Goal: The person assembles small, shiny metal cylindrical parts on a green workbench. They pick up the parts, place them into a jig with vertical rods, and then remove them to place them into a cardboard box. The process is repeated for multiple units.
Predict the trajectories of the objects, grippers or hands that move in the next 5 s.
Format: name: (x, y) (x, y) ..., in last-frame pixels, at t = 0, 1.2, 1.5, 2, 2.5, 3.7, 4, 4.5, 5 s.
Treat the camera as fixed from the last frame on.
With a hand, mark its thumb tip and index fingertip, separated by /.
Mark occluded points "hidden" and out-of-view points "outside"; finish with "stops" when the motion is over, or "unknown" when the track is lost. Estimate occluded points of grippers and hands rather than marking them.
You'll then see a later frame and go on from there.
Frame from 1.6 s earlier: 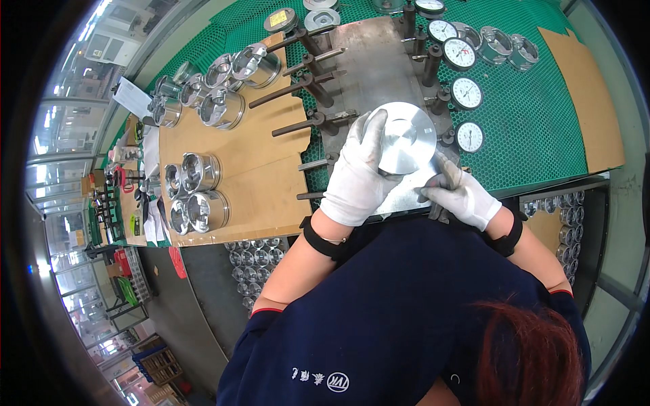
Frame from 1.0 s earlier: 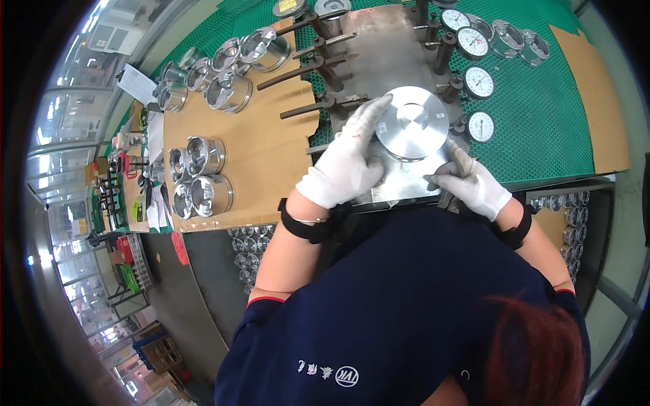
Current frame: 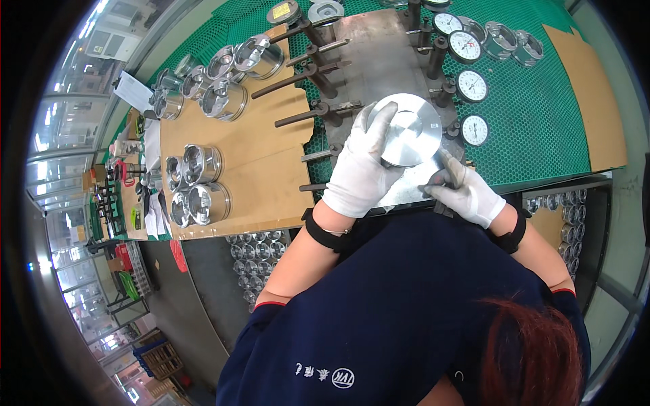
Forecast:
shiny metal piston: (409, 131) (563, 95) (557, 80) (550, 55) stops
shiny metal piston: (208, 203) (208, 203) (208, 203) (208, 203) (211, 201) (395, 175) (402, 160) (407, 134) (407, 131)
left hand: (405, 166)/(394, 107) (437, 150)/(430, 116) (335, 188)/(331, 170) (233, 193)/(208, 196) (215, 185)/(209, 194) (383, 198)/(373, 140) (406, 184)/(388, 124) (408, 167)/(393, 104) (407, 160)/(391, 101)
right hand: (430, 193)/(436, 149) (560, 115)/(551, 102) (556, 87)/(551, 83) (554, 77)/(552, 71) (565, 109)/(554, 100) (418, 197)/(400, 122) (423, 183)/(421, 118) (430, 191)/(438, 145) (429, 188)/(438, 141)

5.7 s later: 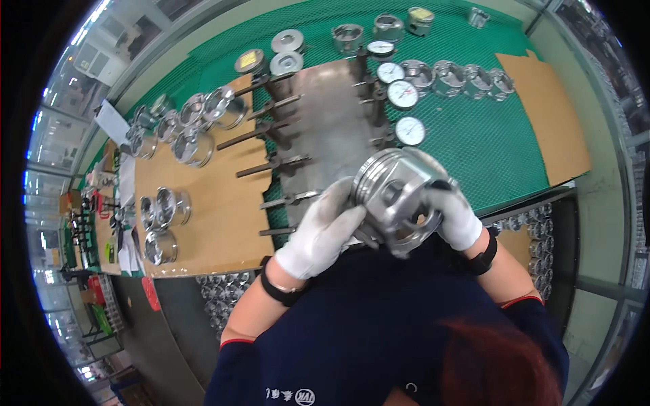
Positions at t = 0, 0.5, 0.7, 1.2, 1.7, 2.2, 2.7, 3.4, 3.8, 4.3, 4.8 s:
shiny metal piston: (402, 198) (512, 125) (515, 123) (519, 113) stops
shiny metal piston: (173, 207) (173, 204) (172, 204) (201, 215) (260, 224) (343, 206) (353, 181) (352, 177) (355, 194) (509, 144) (493, 122)
shiny metal piston: (193, 147) (193, 147) (193, 147) (193, 147) (193, 147) (193, 147) (193, 147) (193, 147) (193, 147) (197, 133) (195, 164)
left hand: (354, 208)/(359, 183) (182, 215)/(163, 206) (178, 229)/(168, 216) (209, 209)/(200, 207) (241, 216)/(257, 205) (344, 228)/(335, 176) (354, 209)/(338, 157) (354, 203)/(338, 152) (353, 204)/(336, 163) (218, 133)/(201, 116) (207, 155)/(196, 156)
right hand: (419, 200)/(409, 151) (519, 125)/(512, 123) (523, 121)/(515, 122) (516, 134)/(516, 124) (387, 218)/(370, 170) (353, 225)/(343, 164) (379, 226)/(385, 186) (376, 224)/(386, 184) (379, 232)/(382, 184) (520, 149)/(511, 140) (499, 118)/(493, 122)

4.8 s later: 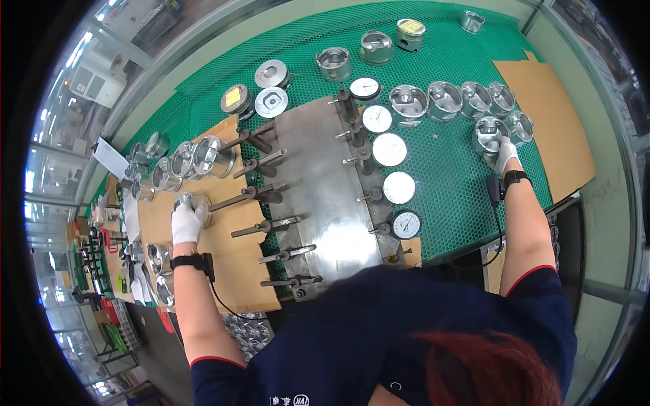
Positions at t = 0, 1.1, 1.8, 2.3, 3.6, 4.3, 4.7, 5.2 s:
shiny metal piston: (193, 210) (346, 267) (344, 235) (342, 235) (513, 171) (462, 134) (461, 139) (461, 139)
shiny metal piston: (168, 290) (168, 290) (168, 290) (168, 290) (168, 290) (182, 290) (219, 298) (317, 297)
shiny metal piston: (159, 258) (159, 258) (159, 258) (159, 258) (158, 258) (168, 259) (198, 259) (198, 259)
left hand: (202, 204)/(192, 205) (321, 285)/(311, 255) (348, 263)/(324, 222) (342, 259)/(321, 220) (176, 254)/(158, 244) (173, 264)/(168, 265) (207, 281)/(189, 271) (297, 293)/(279, 251)
right hand: (496, 133)/(490, 137) (361, 296)/(350, 228) (371, 279)/(374, 234) (369, 279)/(373, 232) (511, 187)/(518, 167) (475, 131)/(466, 133) (487, 129)/(485, 121) (344, 318)/(336, 232)

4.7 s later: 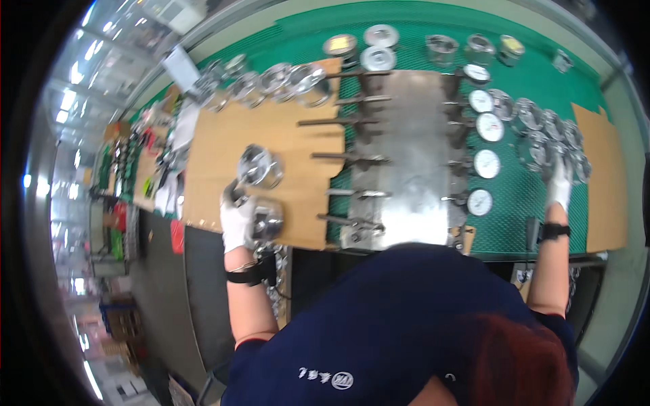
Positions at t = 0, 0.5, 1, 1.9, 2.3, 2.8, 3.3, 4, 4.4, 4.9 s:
shiny metal piston: (260, 218) (404, 224) (419, 211) (423, 189) (461, 231) (533, 166) (511, 139) (512, 145) stops
shiny metal piston: (260, 167) (260, 167) (260, 167) (260, 167) (260, 167) (260, 165) (267, 182) (416, 222) (418, 213) (424, 191)
left hand: (257, 197)/(240, 182) (378, 220)/(373, 175) (410, 230)/(411, 183) (418, 214)/(416, 163) (432, 238)/(441, 218) (287, 163)/(273, 157) (280, 170)/(268, 171) (397, 244)/(406, 217) (410, 235)/(415, 184) (420, 218)/(415, 165)
right hand: (557, 157)/(557, 151) (406, 265)/(432, 177) (428, 237)/(447, 185) (428, 242)/(446, 204) (478, 238)/(478, 183) (540, 170)/(534, 168) (515, 144)/(511, 144) (419, 256)/(443, 178) (423, 238)/(434, 181) (429, 246)/(444, 206)

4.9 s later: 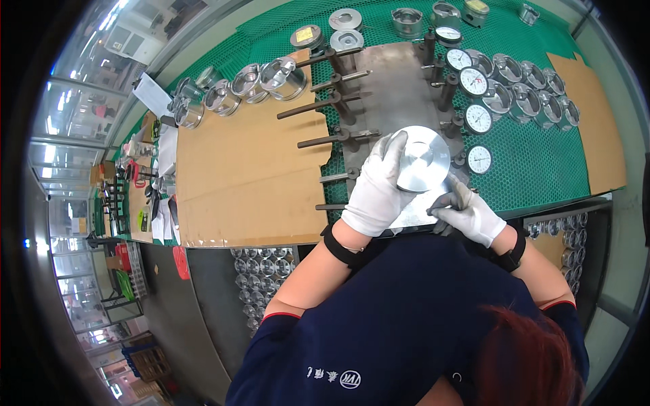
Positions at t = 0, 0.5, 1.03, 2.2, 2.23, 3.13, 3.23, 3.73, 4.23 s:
shiny metal piston: (419, 159) (419, 159) (526, 178) hidden hidden hidden hidden hidden hidden
bunch of shiny metal pistons: hidden hidden hidden hidden hidden (306, 269) (306, 269) (322, 259) (318, 269)
left hand: (421, 189)/(405, 133) (424, 189)/(405, 133) (474, 195)/(479, 156) (333, 337)/(330, 328) (327, 340)/(325, 332) (287, 333)/(289, 334) (289, 324)/(290, 326) (294, 299)/(284, 315) (293, 301)/(282, 314)
right hand: (437, 215)/(442, 172) (436, 214)/(442, 171) (546, 175)/(527, 149) (549, 143)/(541, 115) (530, 154)/(518, 125) (300, 279)/(294, 266) (308, 276)/(300, 264) (324, 270)/(317, 255) (323, 283)/(315, 269)

